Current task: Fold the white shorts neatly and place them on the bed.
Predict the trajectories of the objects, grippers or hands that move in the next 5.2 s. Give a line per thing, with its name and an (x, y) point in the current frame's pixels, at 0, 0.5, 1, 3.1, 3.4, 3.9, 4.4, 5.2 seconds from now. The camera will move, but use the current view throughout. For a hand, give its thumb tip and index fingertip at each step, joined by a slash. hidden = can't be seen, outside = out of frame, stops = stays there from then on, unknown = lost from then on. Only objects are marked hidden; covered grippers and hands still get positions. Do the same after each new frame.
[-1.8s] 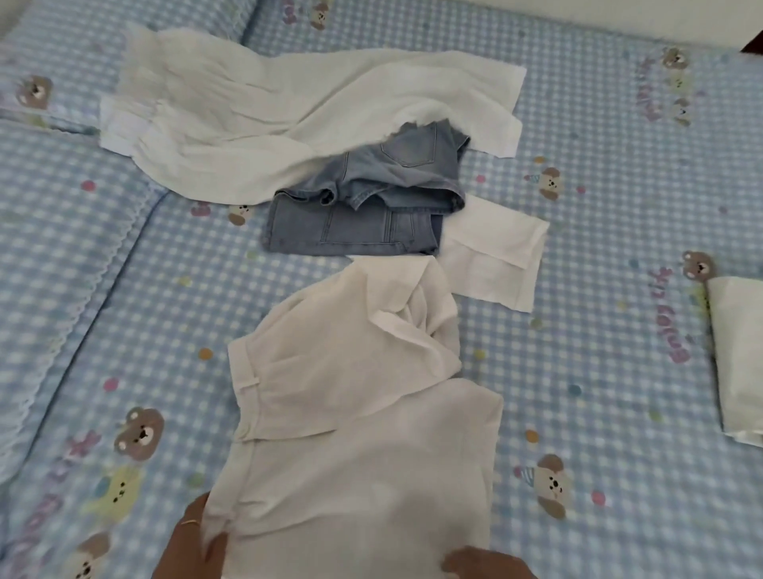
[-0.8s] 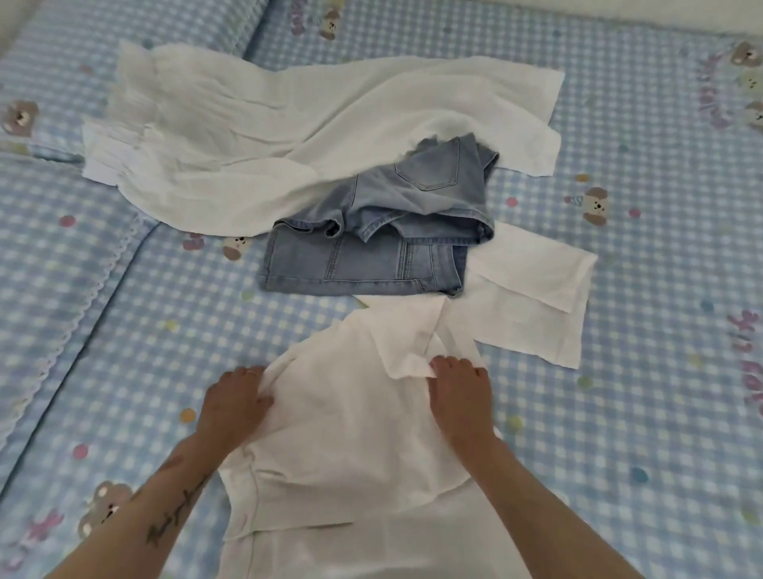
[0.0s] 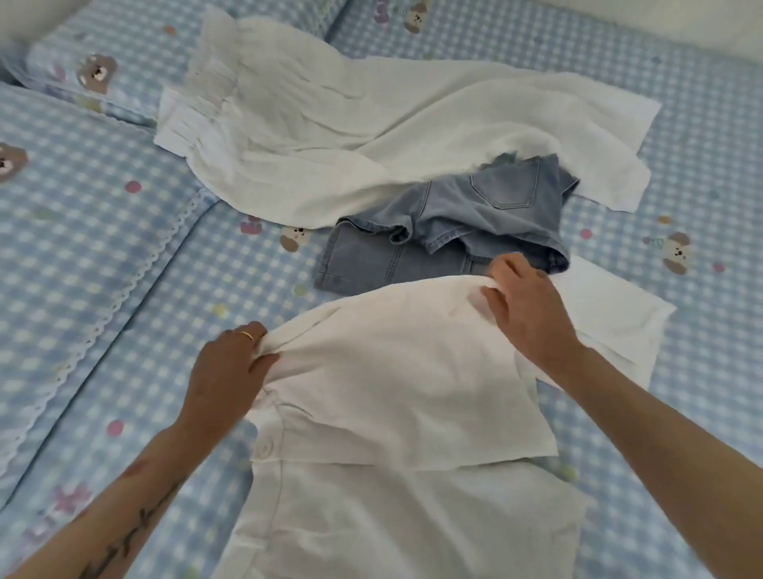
white shorts: (399, 448) outside outside outside outside outside outside outside
left hand: (272, 351)/(263, 348) outside/(269, 569) (261, 577)/(233, 541) outside (561, 497)/(565, 445) outside/(612, 534) (465, 575)/(430, 506) outside
right hand: (488, 286)/(491, 281) outside outside outside outside outside outside outside

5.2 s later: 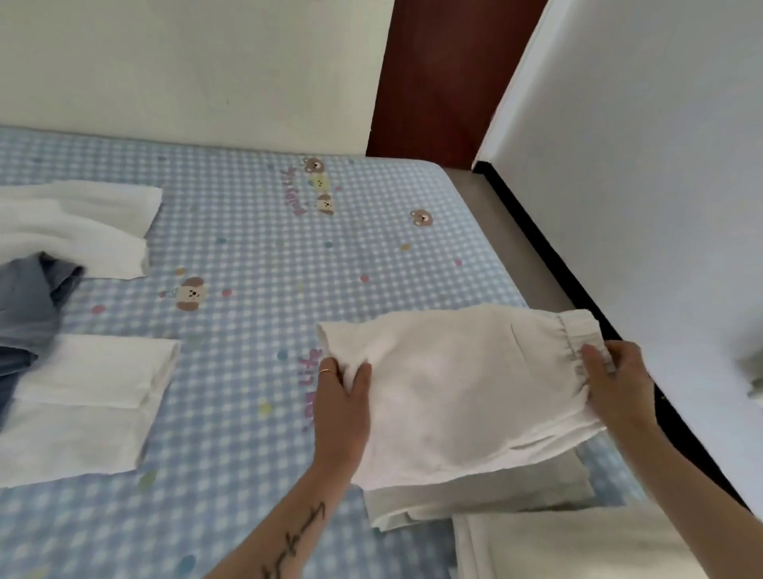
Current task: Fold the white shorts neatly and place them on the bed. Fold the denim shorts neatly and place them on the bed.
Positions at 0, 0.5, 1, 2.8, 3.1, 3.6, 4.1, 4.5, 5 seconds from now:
white shorts: (459, 388) (446, 418) (387, 410) stops
blue denim shorts: (24, 316) (24, 316) (24, 316) outside outside outside outside outside outside
left hand: (364, 363)/(359, 370) (339, 462)/(336, 467) outside outside outside outside outside outside outside
right hand: (589, 344)/(599, 346) (556, 403)/(575, 388) (221, 438)/(219, 421) outside outside outside outside outside outside

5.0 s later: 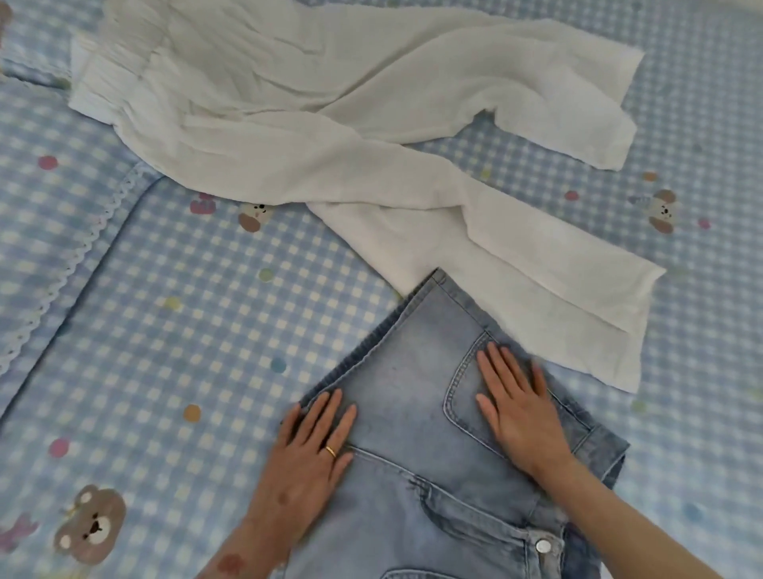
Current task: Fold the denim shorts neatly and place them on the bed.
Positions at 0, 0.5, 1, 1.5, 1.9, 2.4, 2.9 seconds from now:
blue denim shorts: (429, 466) (448, 515) outside (533, 501) (526, 469) (515, 465) (741, 570)
left hand: (349, 439)/(345, 408) outside outside (457, 320)/(444, 329) (484, 421)/(475, 379) (373, 393)/(356, 357) (511, 439)/(510, 455)
right hand: (481, 390)/(485, 354) outside outside (638, 513)/(653, 530) (563, 494)/(571, 453) (564, 537)/(633, 527) outside

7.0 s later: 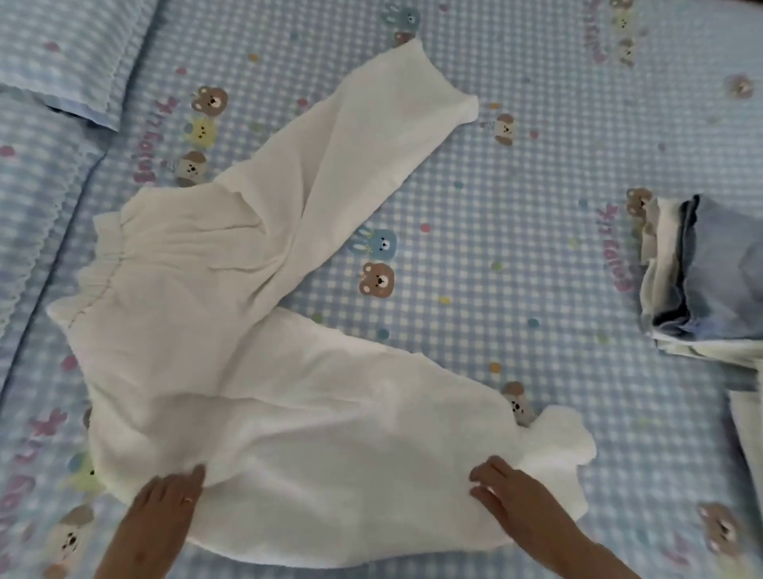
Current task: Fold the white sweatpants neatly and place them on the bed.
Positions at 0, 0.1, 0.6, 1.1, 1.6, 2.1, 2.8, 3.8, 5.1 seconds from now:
white sweatpants: (250, 340) (250, 344) (267, 348) (344, 345) (350, 361) (337, 360) (279, 328) (240, 284) (293, 415)
left hand: (176, 502)/(208, 439) (251, 528)/(284, 445) (473, 387)/(483, 356) (484, 400)/(480, 374) (495, 533)/(519, 488) (537, 561)/(526, 537) (140, 326)/(120, 321) (114, 285)/(82, 255) (17, 575)/(76, 505)
right hand: (471, 503)/(474, 492) (516, 440)/(521, 425) (570, 461)/(575, 471) (560, 464)/(568, 434) (599, 494)/(604, 472) (658, 491)/(656, 512) (243, 473)/(246, 441) (250, 194)/(245, 164) (366, 466)/(343, 459)

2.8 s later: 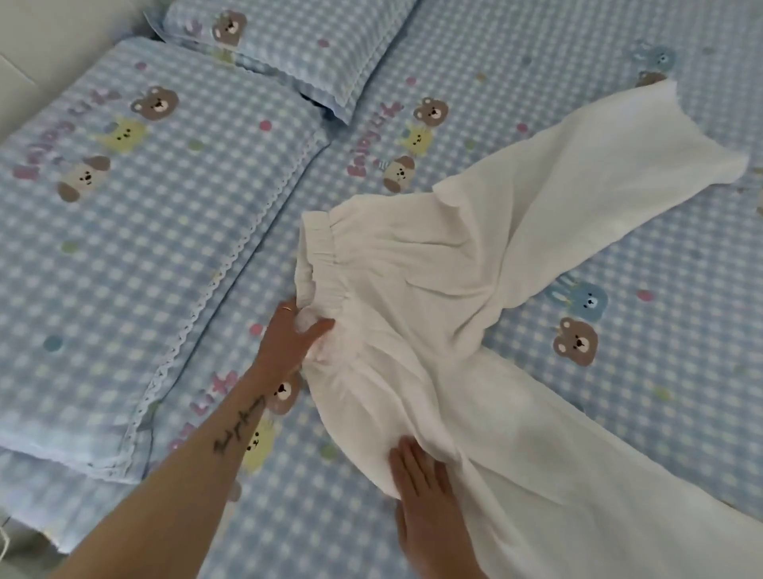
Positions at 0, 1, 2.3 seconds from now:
white sweatpants: (465, 364) (430, 301) (481, 479)
left hand: (333, 317)/(311, 305) (310, 267)/(291, 231) (175, 533)/(236, 481)
right hand: (392, 516)/(394, 475) (465, 211)/(467, 180) outside/(547, 570)

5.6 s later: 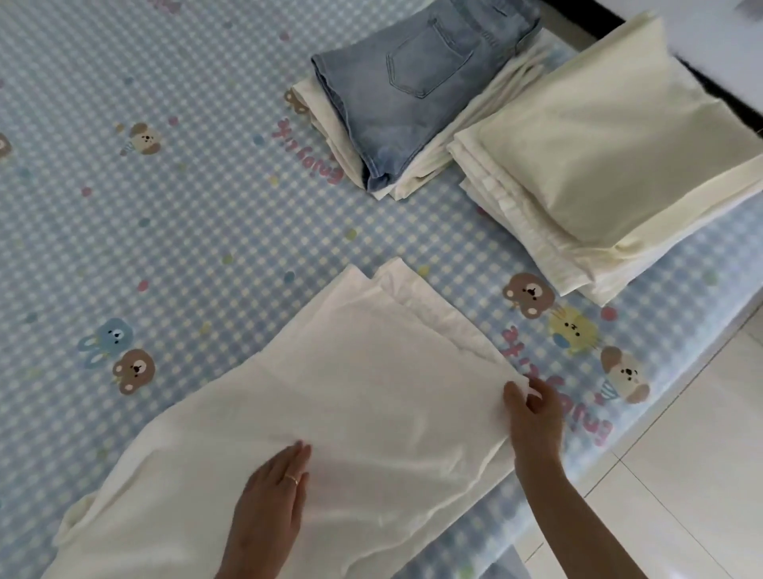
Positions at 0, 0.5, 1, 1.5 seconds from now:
white sweatpants: hidden (406, 405) (399, 379) (387, 375)

